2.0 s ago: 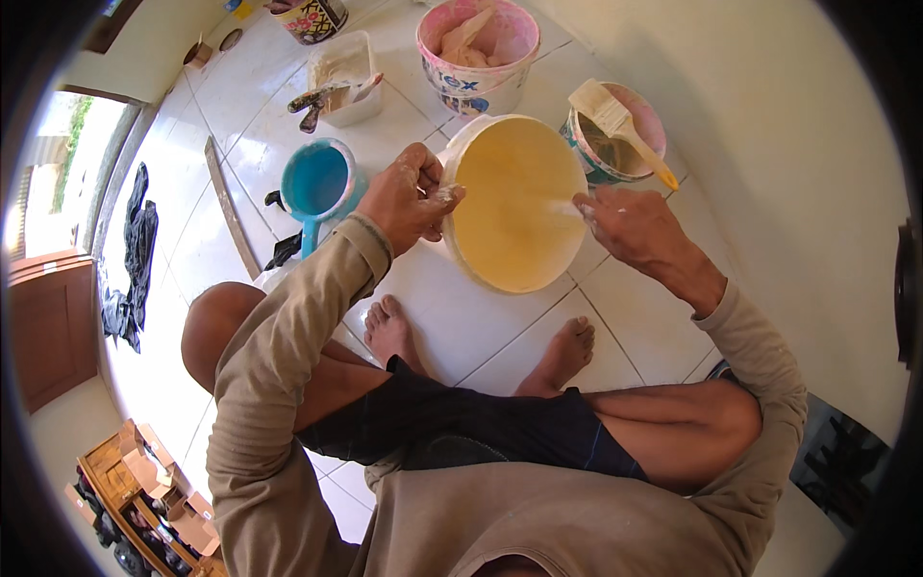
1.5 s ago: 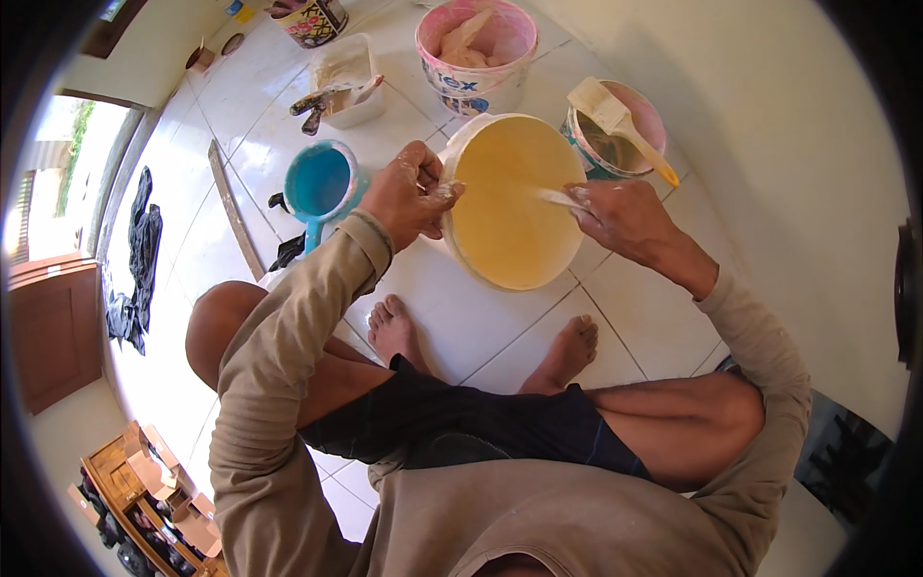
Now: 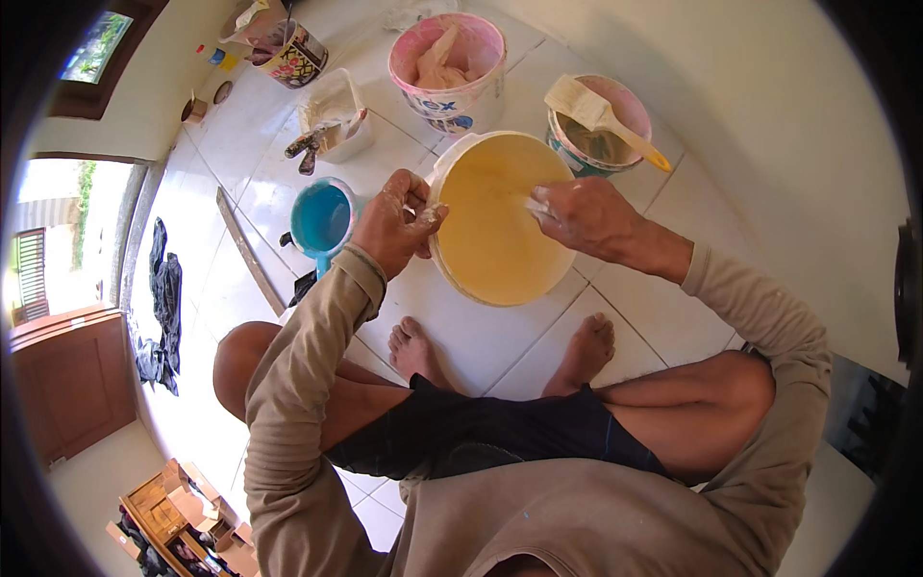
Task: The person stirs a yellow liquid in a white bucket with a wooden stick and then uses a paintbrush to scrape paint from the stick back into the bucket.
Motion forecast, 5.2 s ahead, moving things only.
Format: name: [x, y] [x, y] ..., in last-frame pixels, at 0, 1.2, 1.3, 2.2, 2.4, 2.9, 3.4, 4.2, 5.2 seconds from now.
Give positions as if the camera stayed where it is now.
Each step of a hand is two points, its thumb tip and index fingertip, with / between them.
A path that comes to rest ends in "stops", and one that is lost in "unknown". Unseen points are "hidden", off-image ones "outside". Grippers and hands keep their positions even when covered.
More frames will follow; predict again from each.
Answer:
white bucket of yellow paint: [502, 218] [486, 216] [483, 212] [501, 219] [500, 214] [503, 216] stops
wooden stirring stick: [535, 206] [483, 206] [464, 227] [551, 153] [523, 147] [549, 208] [523, 234] [528, 202] [537, 231]
left hand: [445, 208]/[430, 199] [411, 199]/[408, 189] [404, 200]/[403, 190] [427, 198]/[422, 193] [429, 196]/[421, 193] [440, 196]/[430, 191] [444, 200]/[432, 196] stops
right hand: [538, 224]/[540, 212] [505, 239]/[498, 220] [488, 263]/[480, 242] [579, 152]/[569, 142] [571, 160]/[557, 142] [588, 207]/[586, 202] [539, 244]/[539, 232] [545, 228]/[553, 217] [539, 234]/[549, 223]

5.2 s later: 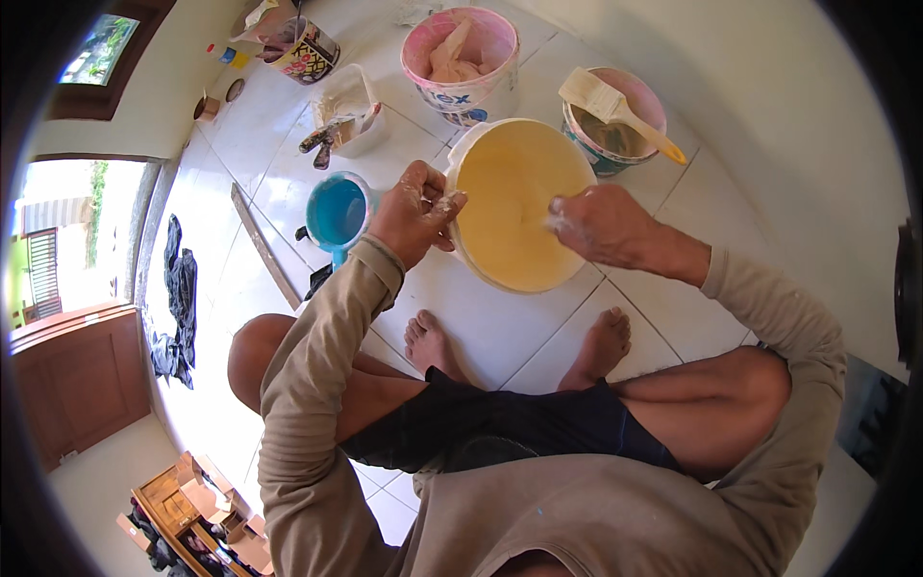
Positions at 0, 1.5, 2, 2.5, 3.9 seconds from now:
wooden stirring stick: [549, 222] [535, 206] [545, 202] [542, 188] [545, 189]
right hand: [551, 226]/[561, 214] [550, 215]/[550, 199] [554, 217]/[557, 202] [555, 208]/[559, 195] [557, 201]/[558, 190]

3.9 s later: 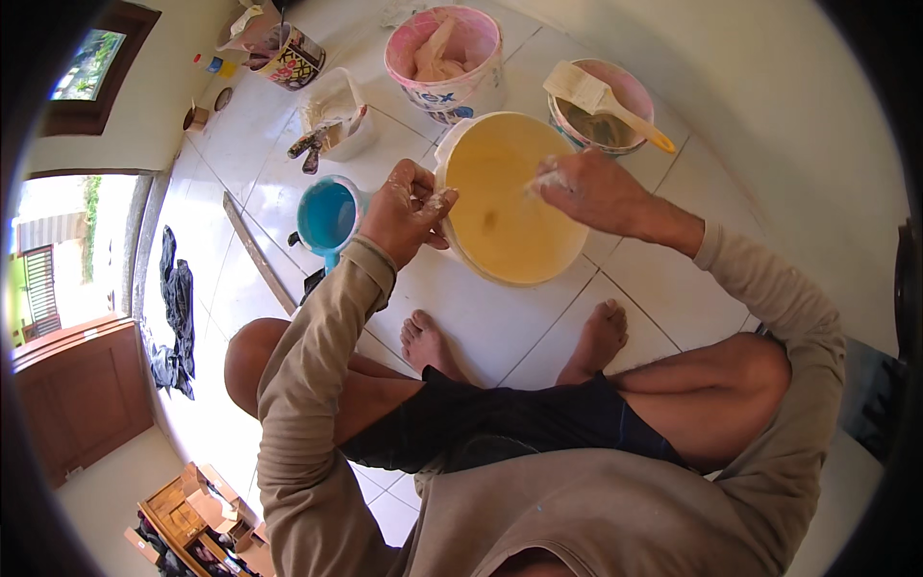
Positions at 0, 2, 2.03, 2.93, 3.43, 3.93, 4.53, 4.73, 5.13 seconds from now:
wooden stirring stick: [537, 185] [540, 183] [542, 180] [546, 180] [527, 192] [531, 232] [545, 180] [555, 185] [546, 190]
right hand: [548, 196]/[550, 185] [553, 189]/[559, 185] [556, 190]/[561, 182] [554, 188]/[559, 183] [536, 195]/[537, 184] [544, 226]/[541, 214] [555, 182]/[554, 176] [566, 195]/[559, 175] [571, 191]/[556, 182]

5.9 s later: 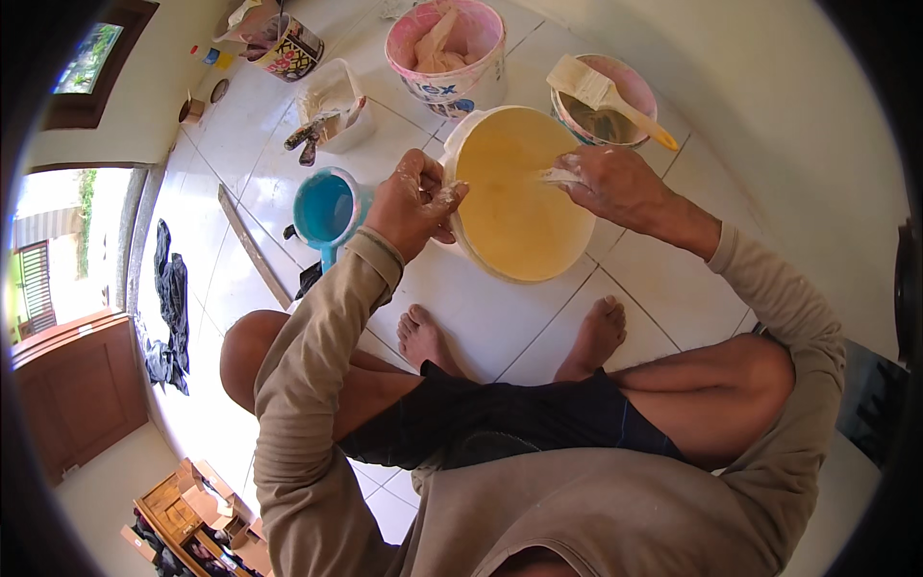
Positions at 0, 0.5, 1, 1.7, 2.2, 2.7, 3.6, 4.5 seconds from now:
wooden stirring stick: [554, 176] [550, 191] [553, 208] [548, 178] [549, 184] [547, 193] [551, 181] [549, 210]

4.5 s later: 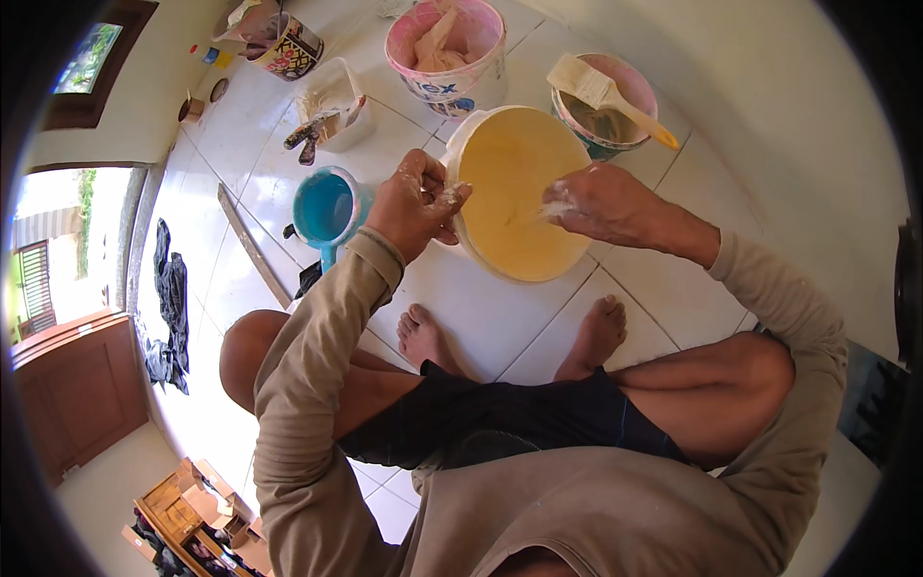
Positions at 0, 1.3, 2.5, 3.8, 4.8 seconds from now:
white bucket of yellow paint: [521, 193] [486, 196] [479, 209] [503, 201] [484, 198]
wooden stirring stick: [549, 211] [534, 176] [512, 179] [575, 187] [577, 165]
left hand: [469, 187]/[446, 183] [414, 202]/[395, 194] [433, 266]/[421, 251] [477, 252]/[450, 230] [464, 241]/[441, 232]
right hand: [560, 205]/[560, 193] [567, 182]/[554, 163] [550, 175]/[537, 165] [593, 190]/[590, 176] [626, 159]/[614, 136]

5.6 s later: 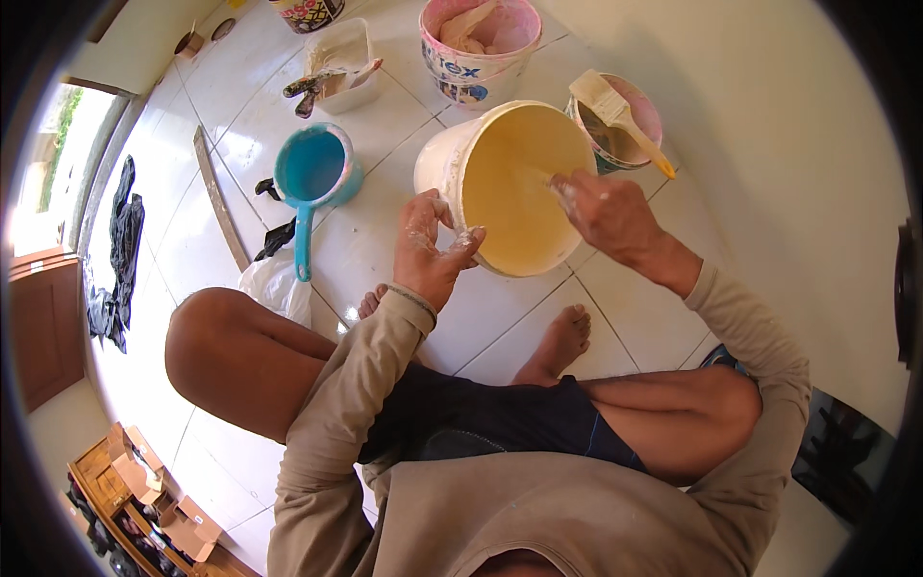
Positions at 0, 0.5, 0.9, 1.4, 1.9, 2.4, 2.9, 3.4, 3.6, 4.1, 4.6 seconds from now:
white bucket of yellow paint: [511, 188] [513, 189] [513, 189] [513, 190] [513, 192] [512, 187] [506, 175] [486, 163] stops
wooden stirring stick: [552, 183] [542, 231] [556, 205] [543, 232] [557, 208] [548, 199] [547, 202] [532, 150] [535, 148] [531, 148] [530, 136]
left hand: [481, 232]/[454, 216] [487, 236]/[460, 220] [483, 234]/[458, 220] [484, 236]/[460, 220] [485, 238]/[459, 222] [482, 233]/[455, 220] [466, 222]/[440, 212] [446, 209]/[426, 211] stops
right hand: [571, 207]/[561, 187] [557, 241]/[547, 220] [568, 214]/[559, 193] [555, 237]/[553, 226] [567, 217]/[559, 197] [569, 217]/[557, 200] [578, 212]/[574, 198] [594, 170]/[580, 152] [590, 166]/[578, 151] [597, 176]/[586, 160] [605, 164]/[589, 152]

